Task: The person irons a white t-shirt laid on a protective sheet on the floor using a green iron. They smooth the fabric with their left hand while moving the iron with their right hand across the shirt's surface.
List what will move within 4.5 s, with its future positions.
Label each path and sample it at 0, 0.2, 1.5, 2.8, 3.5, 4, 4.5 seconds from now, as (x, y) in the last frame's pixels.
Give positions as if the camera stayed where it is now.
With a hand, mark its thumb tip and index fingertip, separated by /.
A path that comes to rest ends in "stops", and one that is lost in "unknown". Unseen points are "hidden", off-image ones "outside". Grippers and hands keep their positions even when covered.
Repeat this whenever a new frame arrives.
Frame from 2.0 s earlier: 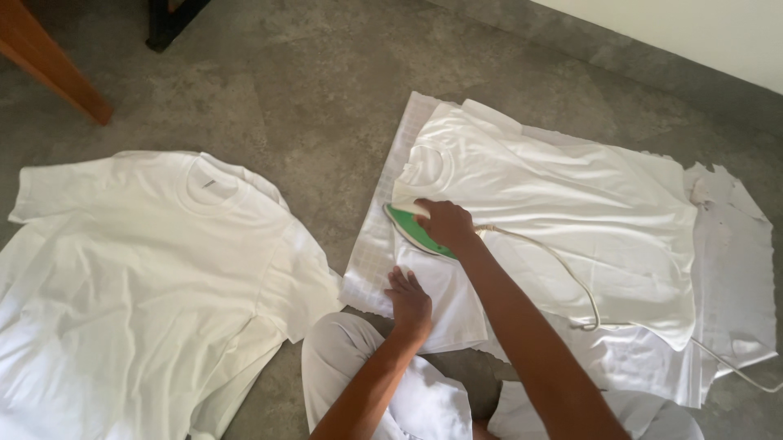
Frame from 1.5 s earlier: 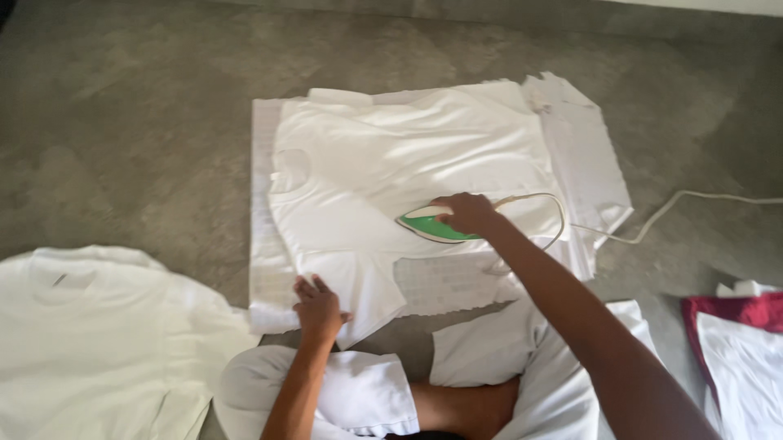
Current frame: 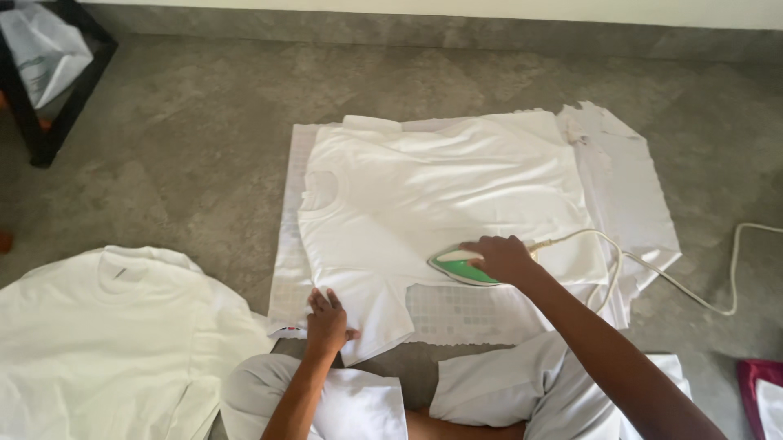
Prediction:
green and white iron: (471, 265) (482, 235) (389, 257) (331, 239) (320, 197) (335, 177) (322, 177)
left hand: (360, 335)/(328, 292) (359, 336)/(328, 293) (362, 335)/(332, 294) (339, 321)/(332, 292) (364, 297)/(334, 263) stops
right hand: (468, 262)/(462, 247) (478, 223)/(475, 207) (379, 249)/(377, 234) (320, 227)/(322, 213) (308, 184)/(309, 174) (319, 158)/(327, 147) (310, 159)/(316, 153)

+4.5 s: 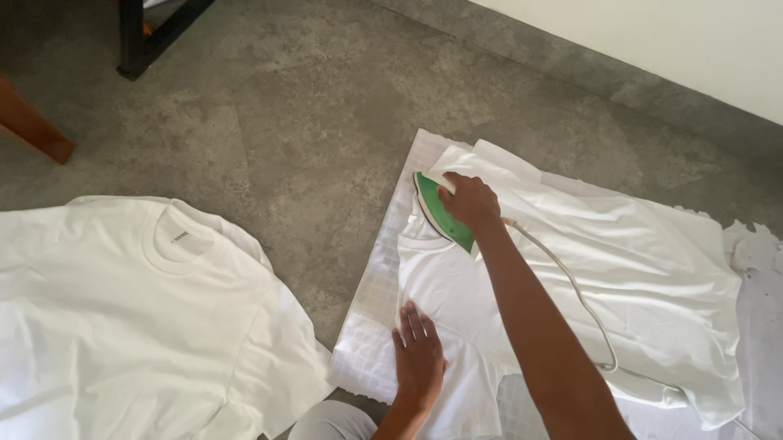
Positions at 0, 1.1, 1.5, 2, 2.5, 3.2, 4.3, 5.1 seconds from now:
green and white iron: (445, 210) (441, 265) (436, 252) (422, 256) (437, 230) (444, 262) (450, 209) (664, 357)
left hand: (443, 359)/(421, 314) (445, 365)/(421, 313) (446, 365)/(421, 314) (446, 366)/(421, 313) (448, 368)/(420, 315) (447, 366)/(421, 313) (451, 370)/(422, 317) (444, 369)/(435, 323)
right hand: (442, 188)/(446, 180) (432, 252)/(429, 231) (430, 234)/(433, 215) (415, 244)/(412, 226) (434, 207)/(439, 199) (439, 247)/(439, 227) (447, 187)/(452, 178) (662, 343)/(657, 317)

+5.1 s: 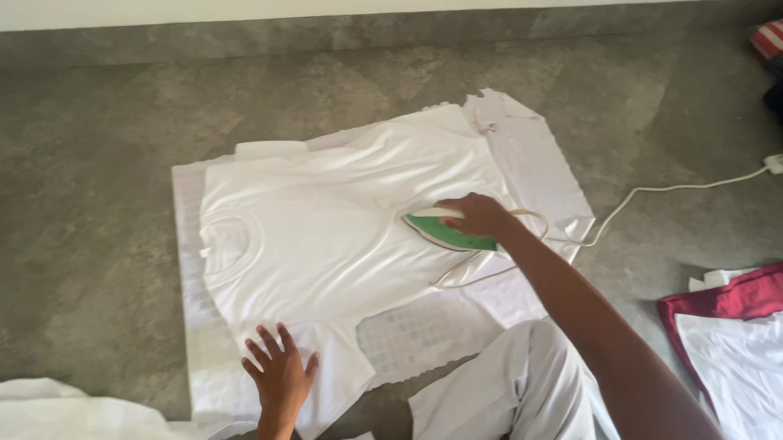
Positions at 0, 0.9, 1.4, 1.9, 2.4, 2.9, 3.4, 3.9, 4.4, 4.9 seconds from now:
green and white iron: (453, 230) (506, 192) (437, 223) (427, 232) (390, 263) (379, 267) (409, 255) (483, 197) (464, 250) (383, 254)
white t-shirt: (355, 226) (366, 235) (373, 241) (373, 241) (376, 234) (376, 231) (368, 233) (375, 235) stops
left hand: (315, 355)/(278, 326) (536, 277)/(535, 275) (447, 315)/(456, 291) (338, 348)/(308, 320) (259, 260)/(247, 262) (248, 266)/(244, 272) (249, 269)/(240, 275) (389, 338)/(368, 303) (362, 331)/(371, 320) (364, 355)/(374, 345)
right hand: (443, 222)/(436, 204) (503, 195)/(491, 182) (431, 219)/(421, 205) (419, 229)/(409, 215) (388, 269)/(376, 259) (368, 287)/(364, 274) (395, 267)/(393, 254) (474, 179)/(477, 171) (455, 248)/(448, 240) (372, 258)/(366, 248)

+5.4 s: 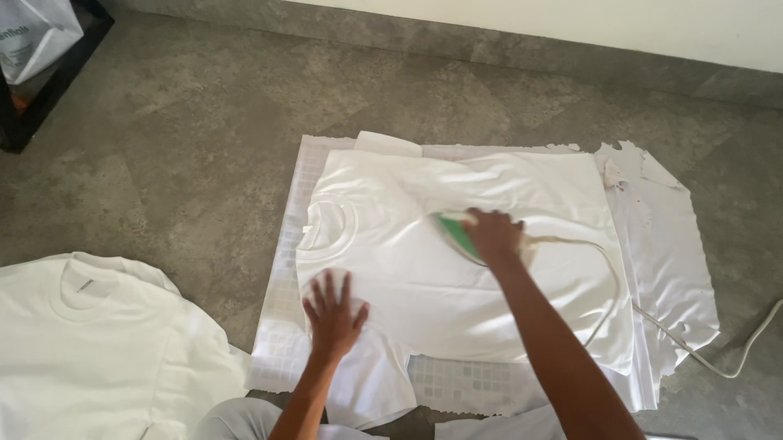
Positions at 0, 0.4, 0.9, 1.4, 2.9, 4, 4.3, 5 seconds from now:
green and white iron: (475, 237) (558, 260) (501, 265) (571, 246) (572, 238) (455, 280) (386, 264) (450, 257)
left hand: (364, 306)/(348, 275) (351, 306)/(328, 278) (390, 318)/(389, 287) (387, 320)/(388, 287) (386, 322)/(386, 289) (360, 311)/(337, 279) (372, 332)/(337, 279) (373, 331)/(338, 280)
right hand: (461, 221)/(468, 213) (552, 237)/(560, 230) (492, 252)/(510, 254) (571, 215)/(587, 221) (566, 208)/(583, 216) (456, 271)/(459, 253) (395, 257)/(384, 242) (457, 246)/(443, 224)

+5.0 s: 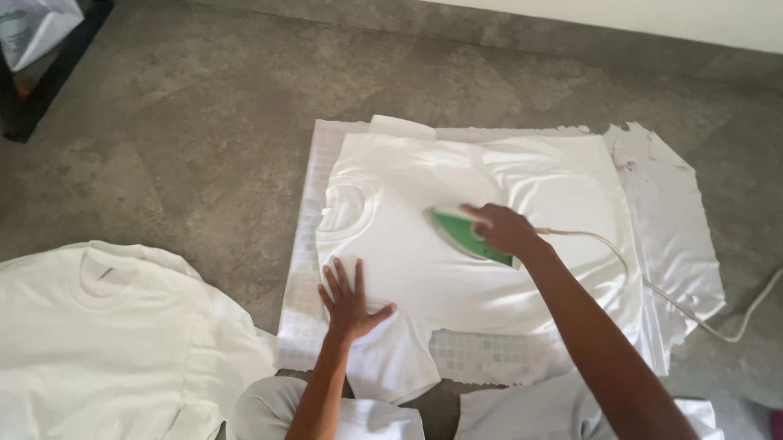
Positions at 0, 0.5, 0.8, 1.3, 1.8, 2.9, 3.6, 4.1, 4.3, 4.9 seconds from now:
green and white iron: (470, 236) (571, 282) (628, 307) (606, 324) (573, 314) (455, 247) (497, 289) (582, 294) (588, 321) (542, 283)
left hand: (395, 310)/(359, 262) (395, 313)/(361, 264) (399, 309)/(362, 263) (400, 311)/(363, 262) (395, 303)/(362, 263) (408, 292)/(401, 261) (411, 295)/(398, 257) (412, 295)/(399, 257) (412, 295)/(399, 258) (391, 289)/(379, 259)
right hand: (477, 225)/(462, 204) (587, 281)/(569, 264) (653, 305)/(620, 289) (625, 325)/(596, 313) (579, 315)/(556, 288) (447, 235)/(438, 221) (500, 291)/(479, 279) (584, 286)/(570, 264) (590, 317)/(572, 297) (542, 271)/(527, 253)

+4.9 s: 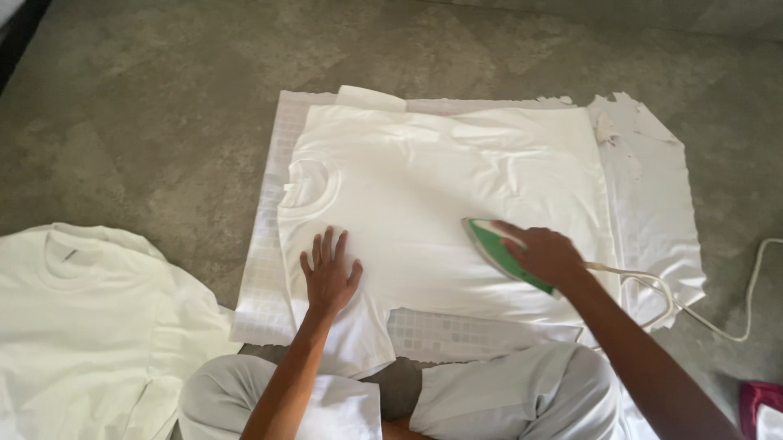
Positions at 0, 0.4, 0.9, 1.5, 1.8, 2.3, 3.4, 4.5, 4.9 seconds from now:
green and white iron: (507, 254) (409, 215) (577, 209) (570, 204) (604, 218) (504, 272) (549, 295) (372, 270) (343, 267)
left hand: (357, 263)/(345, 233) (345, 262)/(330, 233) (345, 265)/(330, 233) (344, 265)/(330, 235) (345, 264)/(331, 234) (345, 265)/(331, 236) (346, 266)/(330, 237) (344, 326)/(287, 278) (347, 326)/(287, 281)
right hand: (506, 241)/(493, 224) (401, 200)/(396, 185) (586, 181)/(587, 167) (572, 182)/(571, 168) (618, 189)/(621, 177) (505, 276)/(488, 257) (543, 294)/(566, 290) (361, 277)/(386, 255) (336, 273)/(357, 252)

